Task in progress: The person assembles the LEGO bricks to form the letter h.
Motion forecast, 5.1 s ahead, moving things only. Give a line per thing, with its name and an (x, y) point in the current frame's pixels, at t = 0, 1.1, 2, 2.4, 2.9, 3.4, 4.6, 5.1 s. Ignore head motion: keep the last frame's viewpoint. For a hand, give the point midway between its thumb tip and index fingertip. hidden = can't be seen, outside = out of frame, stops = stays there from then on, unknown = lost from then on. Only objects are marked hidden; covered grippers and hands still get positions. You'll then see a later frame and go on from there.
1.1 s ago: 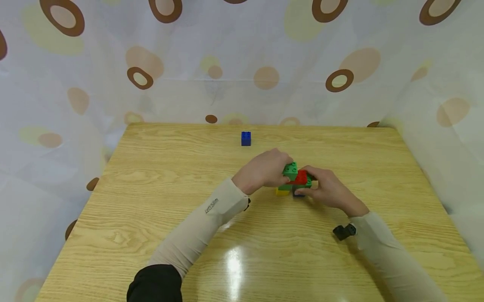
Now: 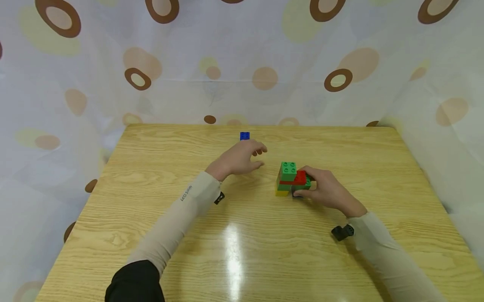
blue square LEGO brick: (245, 137) (245, 137) (245, 139) (245, 140) (248, 131) (260, 131) (293, 160) (292, 161)
left hand: (271, 159) (254, 135) (253, 139) (253, 139) (257, 130) (269, 132) (300, 161) (299, 162)

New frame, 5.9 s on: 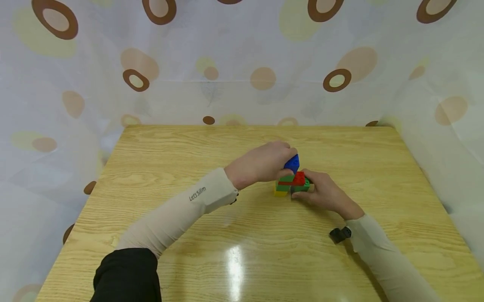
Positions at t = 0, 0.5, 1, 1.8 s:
left hand: (296, 167) (296, 170) (292, 172) (283, 175)
right hand: (295, 186) (296, 186) (304, 179) (303, 182)

